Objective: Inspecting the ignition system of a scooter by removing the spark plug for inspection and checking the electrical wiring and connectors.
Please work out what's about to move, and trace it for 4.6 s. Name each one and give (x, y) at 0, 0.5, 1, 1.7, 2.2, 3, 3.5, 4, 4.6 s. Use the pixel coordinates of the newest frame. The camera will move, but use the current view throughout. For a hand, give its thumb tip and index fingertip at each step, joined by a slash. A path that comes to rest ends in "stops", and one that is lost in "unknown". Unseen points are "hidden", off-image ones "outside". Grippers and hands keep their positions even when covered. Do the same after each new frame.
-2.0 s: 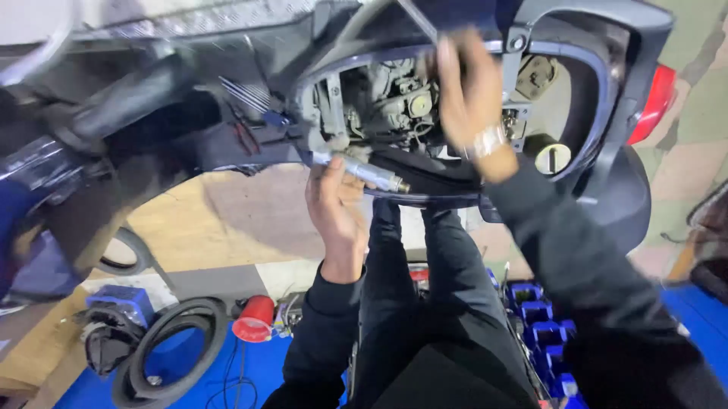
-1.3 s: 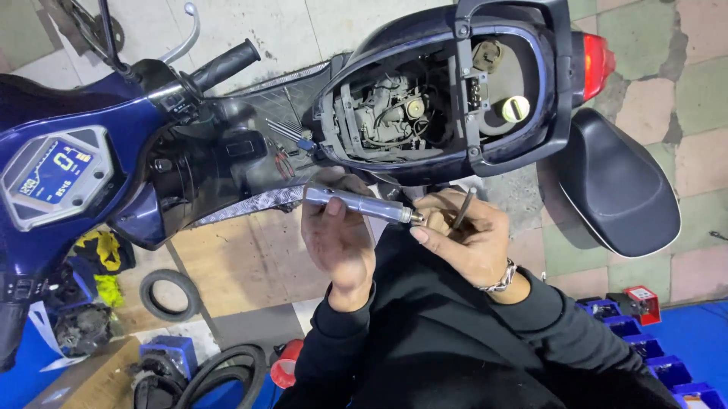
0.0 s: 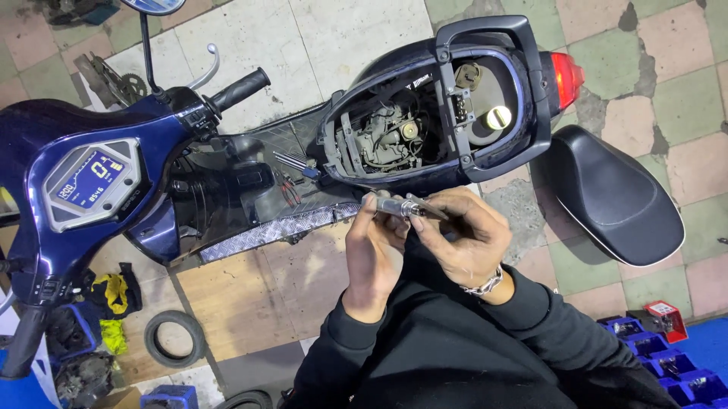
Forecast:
silver tubular spark plug socket: (390, 206) (385, 216) (388, 216) (371, 224) (362, 232) (362, 234) (359, 237) (362, 240) (364, 242)
thin metal rod: (430, 208) (431, 201) (430, 196) (425, 202) (420, 212) (416, 215) (418, 215) (420, 215) (421, 220)
spark plug: (414, 209) (412, 212) (410, 207) (410, 216) (406, 227) (404, 231) (407, 232) (410, 233) (411, 237)
left hand: (369, 195)/(387, 193) (362, 211)/(377, 214) (364, 212)/(393, 219) (350, 221)/(363, 224) (343, 231)/(343, 228) (346, 235)/(338, 230) (349, 243)/(329, 226) (353, 247)/(333, 232) (353, 255)/(333, 241)
right hand: (415, 216)/(428, 209) (417, 219)/(423, 212) (415, 213)/(422, 207) (413, 221)/(417, 210) (418, 230)/(413, 218) (421, 232)/(409, 222) (424, 233)/(413, 222) (427, 233)/(418, 223) (431, 237)/(420, 229)

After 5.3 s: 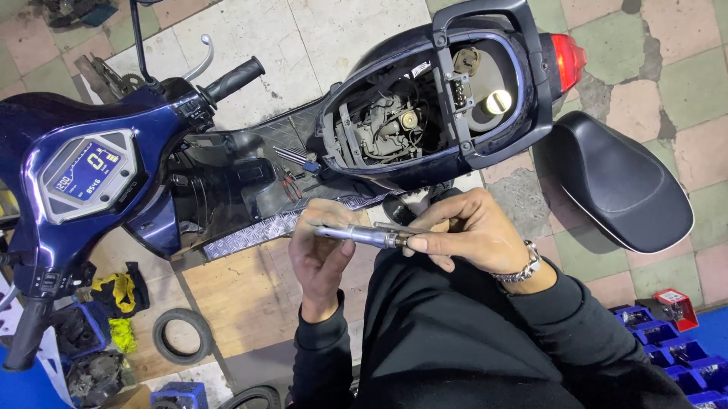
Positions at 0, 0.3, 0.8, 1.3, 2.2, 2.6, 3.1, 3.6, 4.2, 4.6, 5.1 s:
silver tubular spark plug socket: (355, 234) (359, 234) (355, 226) (404, 192) (310, 180) (287, 177) (292, 167) (299, 170) (303, 162) stops
thin metal rod: (400, 228) (401, 229) (409, 212) (423, 165) (328, 181) (301, 182) hidden hidden hidden hidden hidden
left hand: (351, 242)/(338, 227) (351, 239)/(343, 225) (358, 230)/(347, 215) (421, 201)/(414, 198) (322, 190)/(320, 190) (299, 184)/(294, 185) (301, 170)/(303, 175) (314, 178)/(317, 182) (266, 179)/(280, 175) (289, 180)/(288, 183) (294, 175)/(292, 179)
right hand: (411, 243)/(405, 234) (408, 248)/(399, 235) (405, 243)/(405, 216) (420, 182)/(420, 189) (327, 185)/(332, 190) (309, 195)/(310, 193) (309, 196)/(312, 193) (326, 190)/(326, 187) (332, 137)/(336, 140) (332, 142)/(339, 147) (335, 143)/(341, 144)

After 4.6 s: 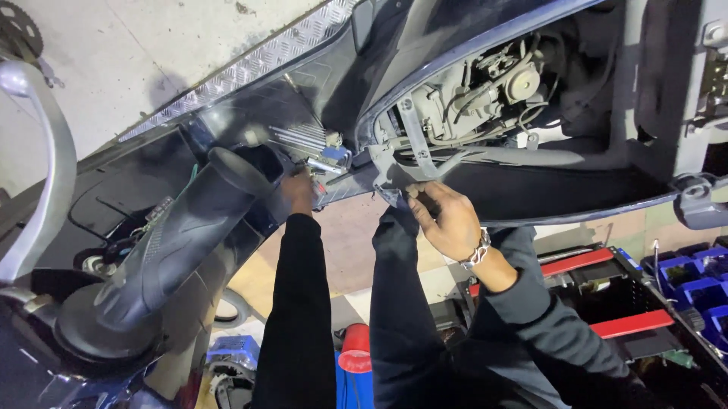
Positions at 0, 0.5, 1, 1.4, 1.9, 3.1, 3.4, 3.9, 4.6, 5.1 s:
black spark plug cap: hidden hidden (373, 205) (444, 168) (527, 124) (564, 99) (542, 111) (529, 116) (537, 119) (567, 93)
left hand: (302, 168)/(301, 171) (309, 164)/(307, 169) (366, 196)/(362, 187) (444, 153)/(449, 151) (523, 111)/(529, 104) (582, 120)/(566, 82) (510, 78)/(502, 75) (541, 112)/(522, 106) (554, 109)/(539, 115) (571, 89)/(578, 79)
right hand: (404, 195)/(418, 200) (408, 190)/(415, 185) (468, 113)/(457, 86) (509, 88)/(508, 86) (587, 75)/(582, 79) (571, 75)/(575, 104) (579, 63)/(577, 94) (575, 63)/(576, 88) (573, 71)/(577, 90) (568, 72)/(563, 85)

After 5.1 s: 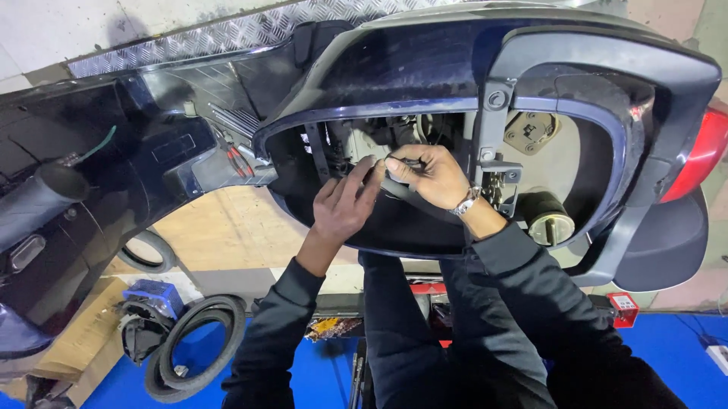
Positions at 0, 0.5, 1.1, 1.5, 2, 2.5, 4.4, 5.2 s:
spark plug: hidden (339, 194) (336, 193) (335, 193) hidden hidden hidden (351, 219)
black spark plug cap: (373, 174) (363, 180) (364, 183) (355, 186) (364, 179) (362, 187) (381, 188) (377, 197)
black ignition lead: (398, 160) (392, 162) (390, 171) (390, 167) (391, 168) (391, 171) (395, 181) (392, 187)
left hand: (376, 172)/(382, 166) (374, 191)/(363, 204) (357, 170)/(346, 189) (326, 174)/(343, 200) (362, 186)/(345, 160) (351, 203)/(345, 153) (381, 197)/(369, 183) (356, 200)/(372, 207)
right hand: (383, 157)/(385, 164) (388, 159)/(382, 163) (382, 163)/(389, 182) (385, 159)/(397, 180) (386, 161)/(397, 181) (383, 164)/(396, 181) (382, 184)/(398, 196) (386, 185)/(398, 196)

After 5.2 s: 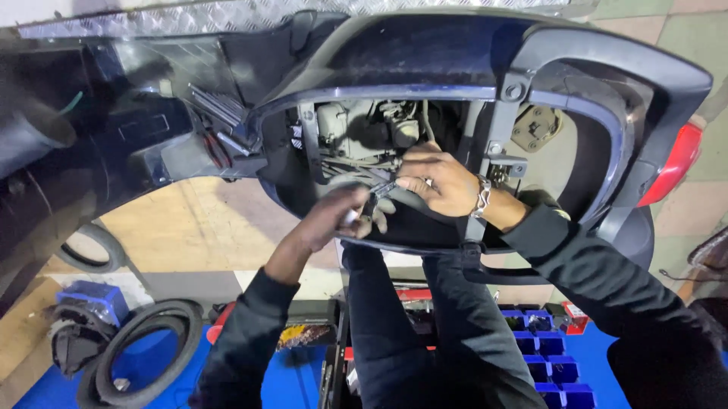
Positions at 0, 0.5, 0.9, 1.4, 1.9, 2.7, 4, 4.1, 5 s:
spark plug: (351, 215) (341, 199) (341, 198) (341, 197) (340, 196) hidden (332, 196) (327, 195) (344, 177)
black spark plug cap: (379, 193) (376, 186) (369, 190) (379, 190) (380, 180) (381, 189) (376, 168) (385, 172) (370, 173)
left hand: (359, 195)/(372, 204) (338, 163)/(359, 185) (373, 197)/(367, 190) (381, 208)/(374, 214) (360, 180)/(359, 183) (379, 210)/(387, 182) (340, 177)/(345, 165) (324, 170)/(330, 159) (346, 184)/(346, 173)
right hand: (397, 178)/(406, 191) (395, 175)/(403, 187) (396, 180)/(399, 183) (398, 173)/(409, 186) (400, 165)/(410, 179) (397, 175)/(410, 187) (390, 161)/(385, 160) (401, 156)/(392, 171) (382, 166)/(388, 169)

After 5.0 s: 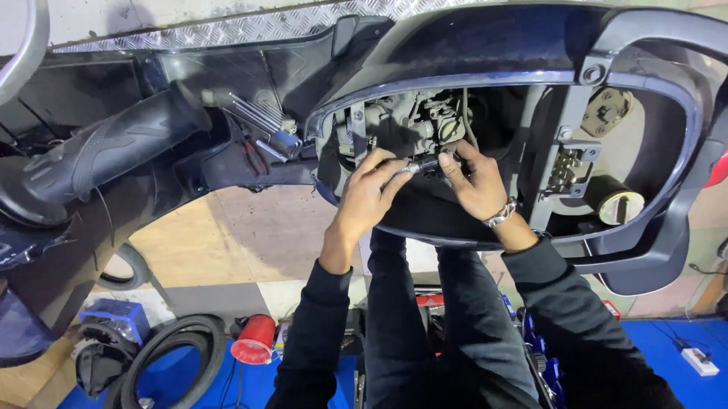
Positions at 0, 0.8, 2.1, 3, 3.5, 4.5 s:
spark plug: (408, 168) (394, 164) (366, 174) hidden hidden hidden
black spark plug cap: (429, 164) (418, 160) (384, 169) hidden hidden hidden
red-handled pliers: (253, 155) (253, 155) (253, 155) (256, 161) (259, 158) (429, 191)
left hand: (412, 174)/(410, 164) (394, 165)/(390, 170) (360, 167)/(364, 181) (267, 168)/(258, 174) (267, 165)/(270, 169) (405, 309)/(398, 295)
right hand: (443, 155)/(446, 159) (428, 150)/(426, 155) (392, 161)/(399, 164) (410, 169)/(423, 154) (432, 203)/(434, 192) (443, 218)/(452, 208)

